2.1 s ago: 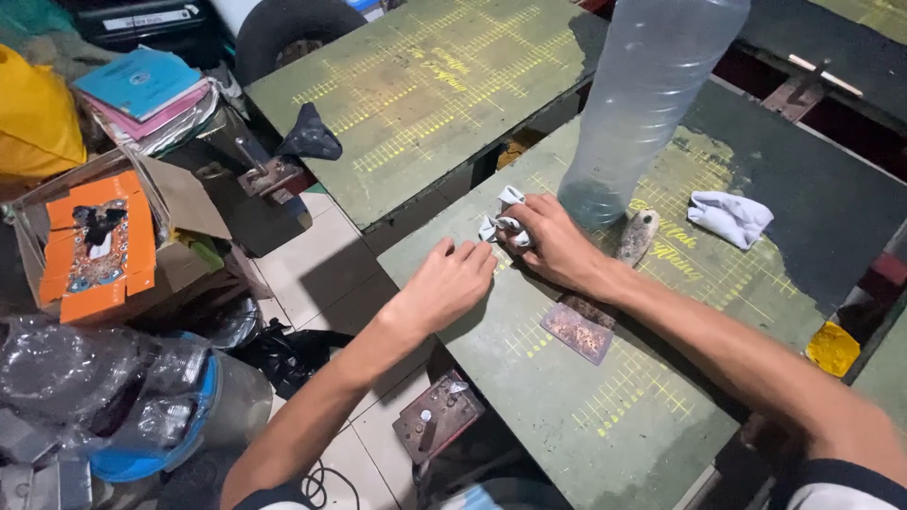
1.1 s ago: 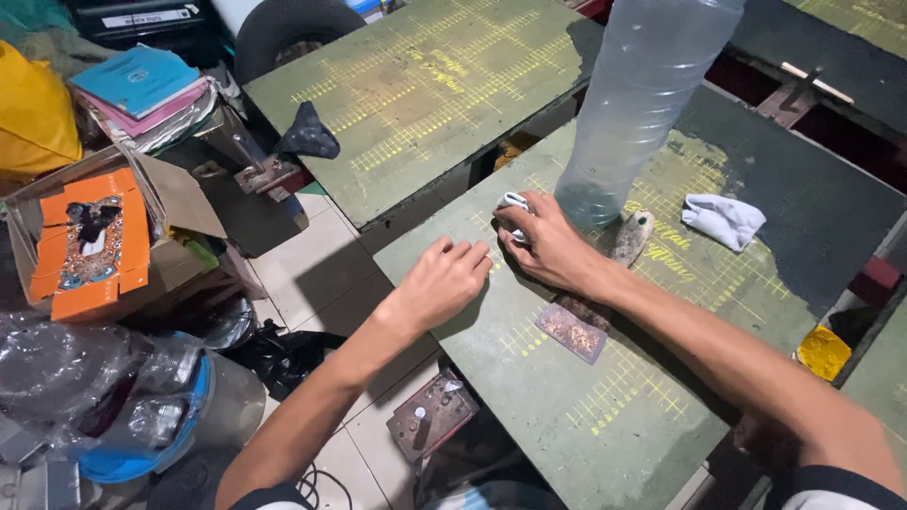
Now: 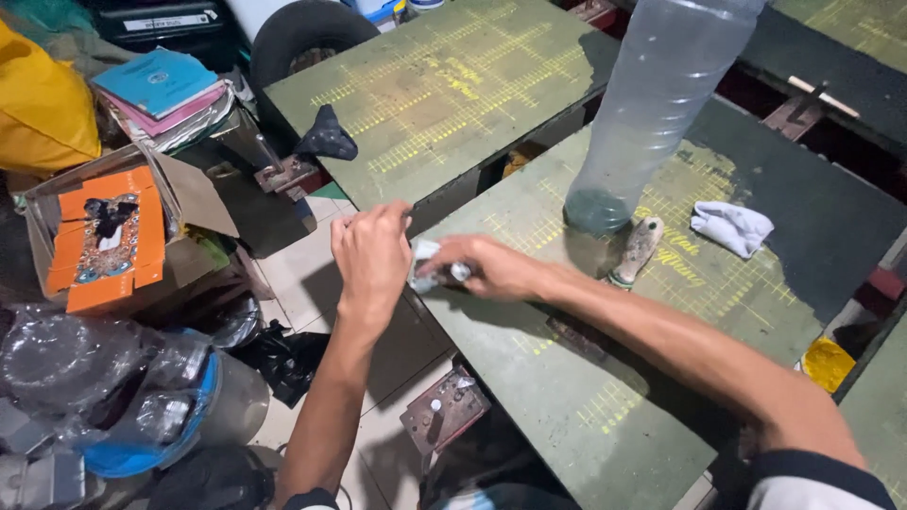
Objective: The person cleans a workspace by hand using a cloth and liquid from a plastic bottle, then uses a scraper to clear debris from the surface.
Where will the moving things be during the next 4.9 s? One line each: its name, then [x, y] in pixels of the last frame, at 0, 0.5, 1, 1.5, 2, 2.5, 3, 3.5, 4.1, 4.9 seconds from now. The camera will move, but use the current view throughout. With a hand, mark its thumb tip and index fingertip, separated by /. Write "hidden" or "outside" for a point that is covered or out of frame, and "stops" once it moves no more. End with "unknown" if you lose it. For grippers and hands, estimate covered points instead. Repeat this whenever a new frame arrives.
pale grey-green rag: [429, 265] [431, 241] [456, 220] [472, 208] [434, 338] [521, 246] [532, 264] [532, 264] [532, 264] [499, 226]
small white cloth: [731, 228] [731, 228] [731, 228] [731, 228] [731, 228] [731, 228] [731, 228] [725, 221] [556, 220] [523, 154]
left hand: [403, 225]/[407, 211] [391, 211]/[400, 176] [379, 206]/[383, 179] [400, 217]/[407, 196] [426, 251]/[438, 232] [459, 290]/[453, 262] [452, 288]/[448, 260] [460, 288]/[459, 257] [452, 304]/[448, 279] [496, 238]/[494, 201]
right hand: [459, 289]/[424, 274] [456, 236]/[444, 214] [476, 261]/[449, 229] [476, 257]/[459, 224] [458, 343]/[431, 347] [510, 288]/[505, 238] [714, 221]/[770, 230] [741, 242]/[744, 239] [565, 257]/[560, 248] [512, 128]/[507, 144]

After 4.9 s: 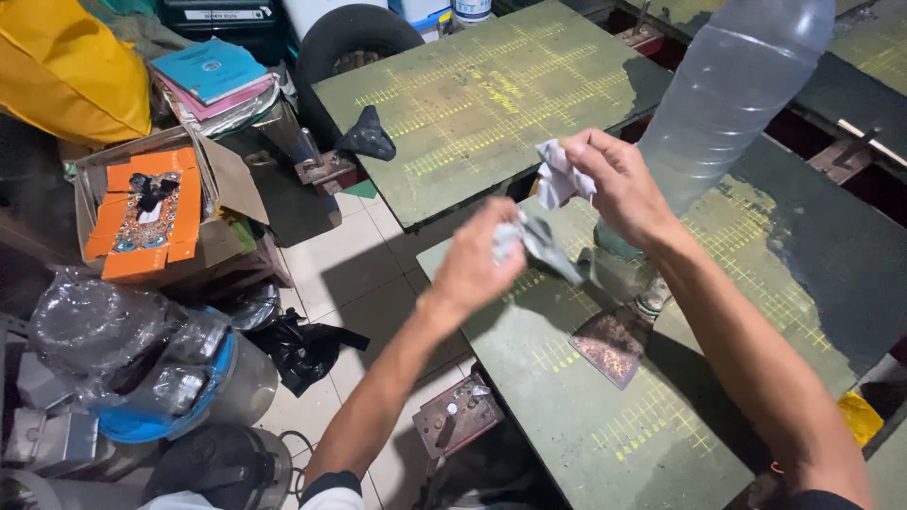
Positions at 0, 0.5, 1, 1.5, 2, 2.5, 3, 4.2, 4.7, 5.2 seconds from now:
pale grey-green rag: [527, 241] [398, 149] [392, 142] [396, 155] stops
small white cloth: [561, 173] [527, 193] [522, 201] [522, 201] [512, 206] [519, 200] [522, 197] [498, 212] stops
left hand: [522, 252]/[523, 216] [450, 197]/[452, 164] [443, 183]/[425, 151] [544, 322]/[527, 263] [548, 321]/[530, 262] [548, 320]/[528, 263] stops
right hand: [552, 146]/[545, 161] [532, 208]/[526, 184] [524, 212]/[519, 206] [533, 209]/[530, 218] [515, 219]/[514, 226] [524, 205]/[523, 210] [532, 205]/[530, 212] [502, 226]/[508, 233] [518, 184]/[520, 198] [511, 213]/[507, 219]

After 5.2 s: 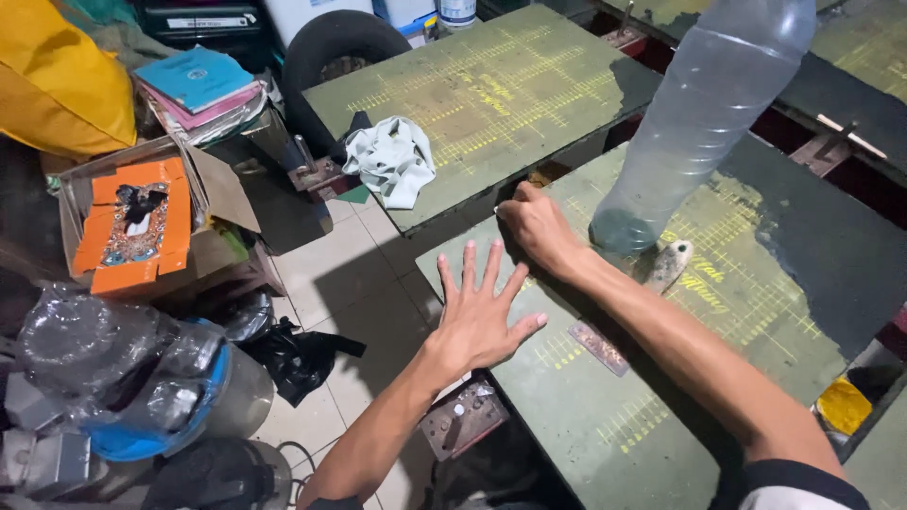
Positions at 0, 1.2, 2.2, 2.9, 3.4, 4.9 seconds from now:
small white cloth: [497, 210] [526, 216] [514, 214] [507, 216] hidden [490, 209]
left hand: [546, 318]/[524, 268] [522, 205]/[506, 201] [519, 271]/[513, 253] [561, 318]/[510, 258] [558, 314]/[511, 255] [544, 302]/[511, 254]
right hand: [506, 213]/[502, 220] [534, 194]/[524, 200] [513, 231]/[517, 230] [506, 224]/[513, 227] [496, 198]/[498, 208] [490, 209]/[490, 212]

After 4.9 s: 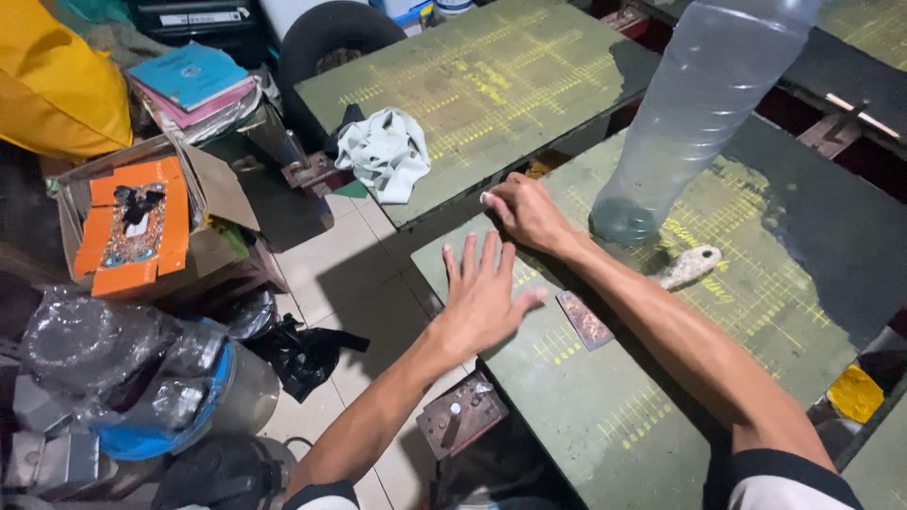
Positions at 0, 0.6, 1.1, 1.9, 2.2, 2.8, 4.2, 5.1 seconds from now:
small white cloth: [486, 200] [533, 173] [536, 173] [537, 178] [536, 178] [535, 180] [520, 184] [492, 207]
left hand: [542, 294]/[508, 245] [507, 193]/[505, 197] [492, 190]/[487, 197] [497, 194]/[496, 199] [495, 196]/[492, 204] [491, 197]/[486, 203] [475, 191]/[473, 197] [468, 212]/[466, 219]
right hand: [486, 201]/[487, 203] [525, 168]/[528, 170] [528, 168]/[530, 170] [523, 168]/[526, 175] [522, 168]/[524, 176] [521, 169]/[524, 176] [506, 189]/[510, 176] [501, 214]/[510, 212]

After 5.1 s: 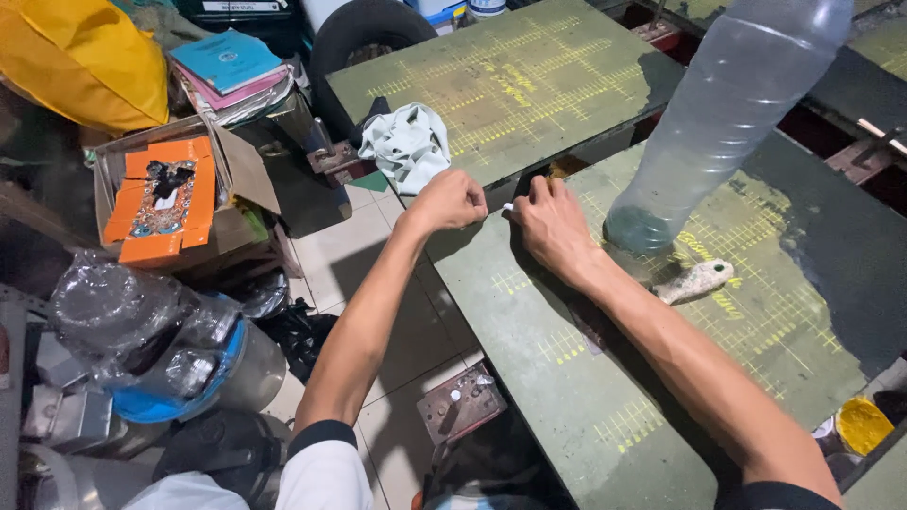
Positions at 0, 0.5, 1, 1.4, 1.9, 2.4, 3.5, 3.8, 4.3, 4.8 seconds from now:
small white cloth: [507, 208] [486, 220] [477, 227] [483, 215] [473, 220] [492, 194] [650, 301] [636, 288] [645, 281] [637, 280]
left hand: [484, 211]/[480, 217] [461, 209]/[460, 221] [473, 225]/[471, 226] [470, 222]/[465, 228] [465, 218]/[459, 224] [473, 215]/[458, 212] [474, 229]/[490, 199] [592, 260]/[599, 232] [648, 286]/[649, 255] [640, 272]/[626, 261]
right hand: [516, 215]/[526, 214] [499, 225]/[495, 223] [486, 233]/[487, 234] [489, 220]/[491, 218] [480, 226]/[476, 222] [499, 201]/[501, 197] [656, 287]/[648, 260] [658, 275]/[641, 261] [649, 276]/[650, 264] [650, 267]/[653, 265]

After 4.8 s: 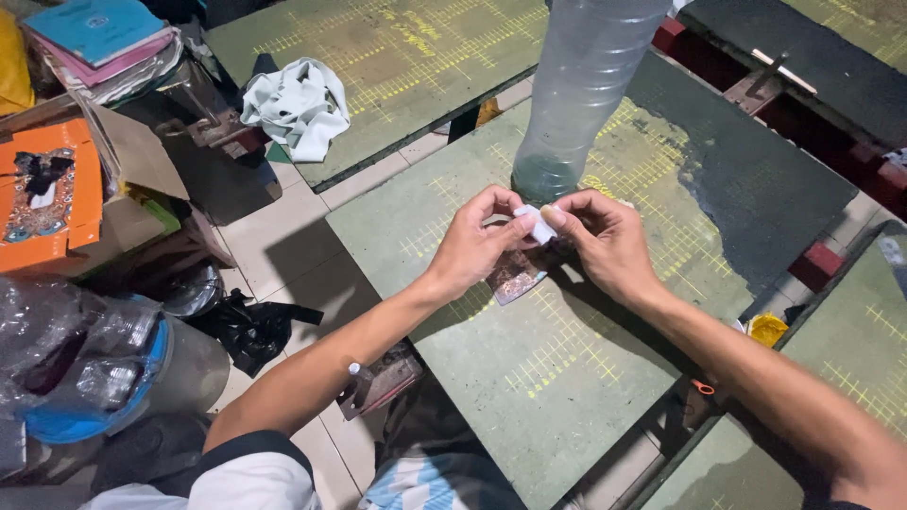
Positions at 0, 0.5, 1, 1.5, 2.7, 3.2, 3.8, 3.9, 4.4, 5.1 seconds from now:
small white cloth: [536, 224] [532, 224] [538, 219] [533, 222] [546, 245] [547, 234] [594, 183] [596, 181] [598, 115] [643, 146]
clear plastic bottle: [588, 78] [588, 78] [588, 78] [588, 78] [588, 78] [588, 78] [600, 46] [577, 40] [484, 90] [497, 146]
left hand: [536, 215]/[526, 207] [532, 217]/[524, 204] [534, 218]/[531, 196] [533, 222]/[527, 202] [538, 246]/[540, 228] [527, 231]/[537, 192] [619, 133]/[530, 22] [601, 118]/[518, 16] [456, 158]/[443, 57] [489, 195]/[514, 100]
right hand: [546, 210]/[551, 207] [544, 214]/[550, 200] [542, 222]/[540, 198] [544, 221]/[550, 206] [553, 229]/[550, 243] [555, 220]/[564, 238] [606, 178]/[600, 161] [609, 173]/[602, 161] [617, 93]/[616, 91] [658, 126]/[655, 129]

